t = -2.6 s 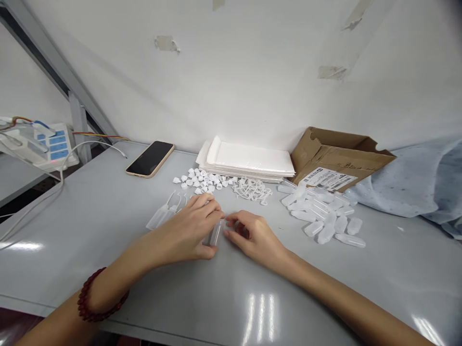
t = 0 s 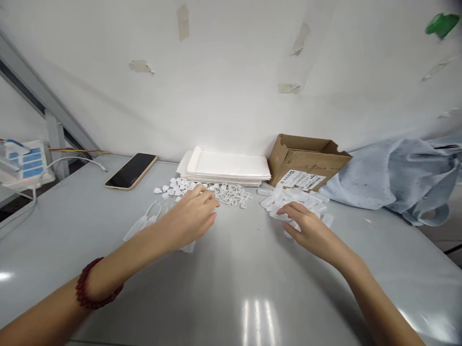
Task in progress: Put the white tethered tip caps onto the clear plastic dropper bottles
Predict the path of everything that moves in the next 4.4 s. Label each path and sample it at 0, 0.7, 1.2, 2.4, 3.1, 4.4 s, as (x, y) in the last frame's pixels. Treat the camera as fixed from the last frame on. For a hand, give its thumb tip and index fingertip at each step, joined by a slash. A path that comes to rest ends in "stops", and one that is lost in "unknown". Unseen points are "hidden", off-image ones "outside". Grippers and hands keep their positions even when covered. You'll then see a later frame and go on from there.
clear plastic dropper bottle: hidden hidden hidden (237, 237) (238, 242) (200, 236)
white tethered tip cap: hidden (249, 197) (231, 227) (226, 229) (238, 227) (205, 220)
left hand: (216, 210)/(218, 212) (239, 204)/(240, 212) (225, 229)/(229, 232) (230, 234)/(231, 229) (237, 247)/(230, 232) (199, 248)/(209, 231)
right hand: (285, 221)/(276, 216) (274, 211)/(262, 201) (266, 205)/(255, 199) (240, 248)/(242, 237) (239, 254)/(232, 226) (221, 241)/(212, 225)

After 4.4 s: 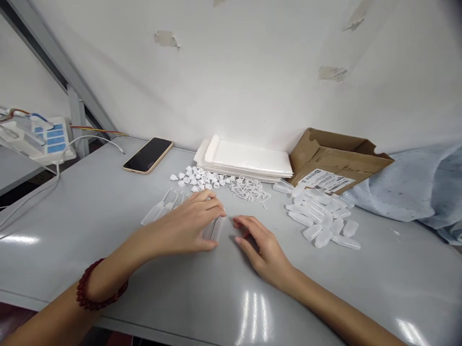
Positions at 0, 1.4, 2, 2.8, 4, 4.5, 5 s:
right hand: (239, 237)/(230, 220) (224, 241)/(220, 225) (223, 241)/(220, 227) (229, 236)/(228, 232) (232, 233)/(232, 232) stops

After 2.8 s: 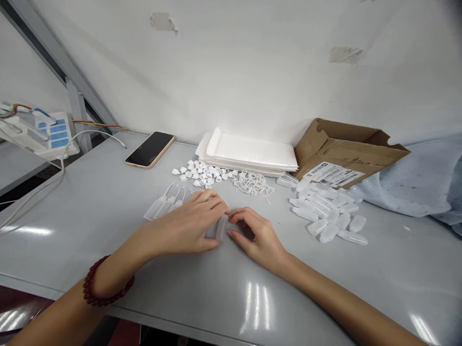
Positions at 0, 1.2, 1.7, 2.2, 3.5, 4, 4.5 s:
clear plastic dropper bottle: hidden hidden hidden hidden (302, 213) (301, 216) (272, 229)
white tethered tip cap: hidden hidden hidden hidden hidden (244, 178) (252, 193)
left hand: (218, 240)/(227, 224) (218, 237)/(224, 221) (214, 237)/(224, 224) (214, 238)/(225, 223) (252, 190)/(248, 194) (244, 177)/(244, 182) (250, 194)/(251, 195)
right hand: (231, 231)/(230, 227) (235, 227)/(235, 227) (235, 227)/(235, 226) (236, 228)/(235, 226) (307, 217)/(296, 208) (307, 219)/(297, 210) (274, 234)/(271, 223)

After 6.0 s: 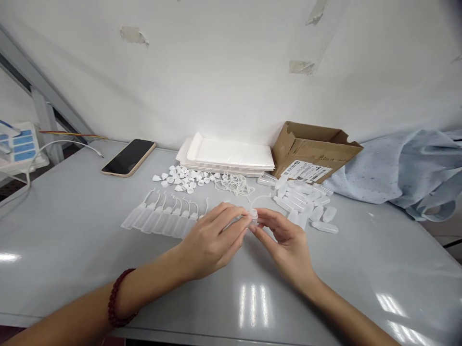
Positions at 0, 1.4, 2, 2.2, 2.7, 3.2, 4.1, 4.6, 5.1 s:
clear plastic dropper bottle: (253, 217) (241, 237) (215, 226) (213, 226) (209, 228) (209, 228) (207, 229) (206, 229) (209, 238)
white tethered tip cap: (253, 209) (249, 218) (220, 211) (218, 210) (214, 213) (214, 213) (212, 214) (212, 214) hidden
left hand: (240, 229)/(256, 222) (244, 249)/(246, 223) (211, 236)/(218, 221) (211, 236)/(216, 221) (208, 235)/(212, 224) (208, 236)/(209, 226) (208, 237)/(207, 226) (212, 242)/(209, 226) (218, 213)/(224, 212)
right hand: (252, 228)/(252, 214) (248, 223)/(239, 220) (222, 222)/(217, 218) (224, 224)/(219, 216) (217, 236)/(214, 221) (217, 236)/(212, 222) (213, 242)/(212, 222) (215, 243)/(214, 221) (287, 200)/(283, 200)

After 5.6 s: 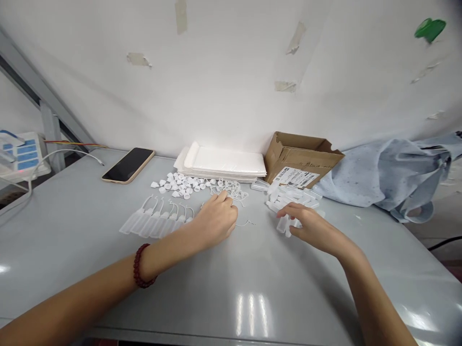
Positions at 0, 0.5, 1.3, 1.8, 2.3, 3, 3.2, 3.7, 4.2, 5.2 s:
clear plastic dropper bottle: (283, 224) (272, 219) (247, 221) (241, 227) (240, 233) (242, 233) (233, 232) (213, 235) stops
white tethered tip cap: (228, 212) (234, 214) (229, 217) (233, 215) (235, 217) (240, 213) (234, 213) (217, 220) stops
left hand: (233, 218)/(227, 225) (233, 213)/(233, 221) (232, 213)/(228, 214) (233, 217)/(235, 220) (237, 220)/(240, 233) (242, 247)/(244, 220) (232, 240)/(238, 222) (211, 243)/(213, 232) stops
right hand: (296, 226)/(278, 222) (274, 223)/(262, 218) (252, 223)/(249, 218) (245, 228)/(241, 227) (245, 232)/(236, 215) (245, 229)/(235, 228) (239, 235)/(226, 225) (224, 260)/(218, 226) (221, 264)/(215, 229) (222, 261)/(216, 230)

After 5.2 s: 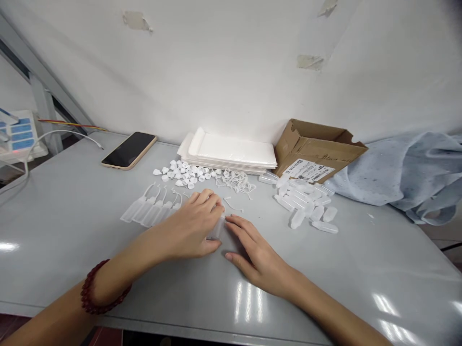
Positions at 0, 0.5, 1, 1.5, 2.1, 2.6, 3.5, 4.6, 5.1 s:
clear plastic dropper bottle: (297, 218) (297, 218) (297, 218) (299, 219) (301, 219) (289, 217) (249, 230) (252, 234) (257, 227)
white tethered tip cap: hidden hidden hidden hidden hidden (245, 199) (250, 221) (253, 213) (258, 206)
left hand: (216, 236)/(220, 225) (218, 237)/(219, 224) (215, 235)/(218, 223) (209, 192)/(211, 193) (227, 198)/(225, 205) (246, 200)/(246, 206) (248, 217)/(246, 225) (246, 220)/(255, 217) (256, 242)/(262, 219)
right hand: (228, 256)/(223, 223) (230, 254)/(223, 223) (230, 254)/(224, 225) (277, 204)/(274, 194) (316, 222)/(294, 214) (296, 220)/(281, 215) (255, 237)/(242, 226) (256, 232)/(243, 215) (260, 229)/(249, 210)

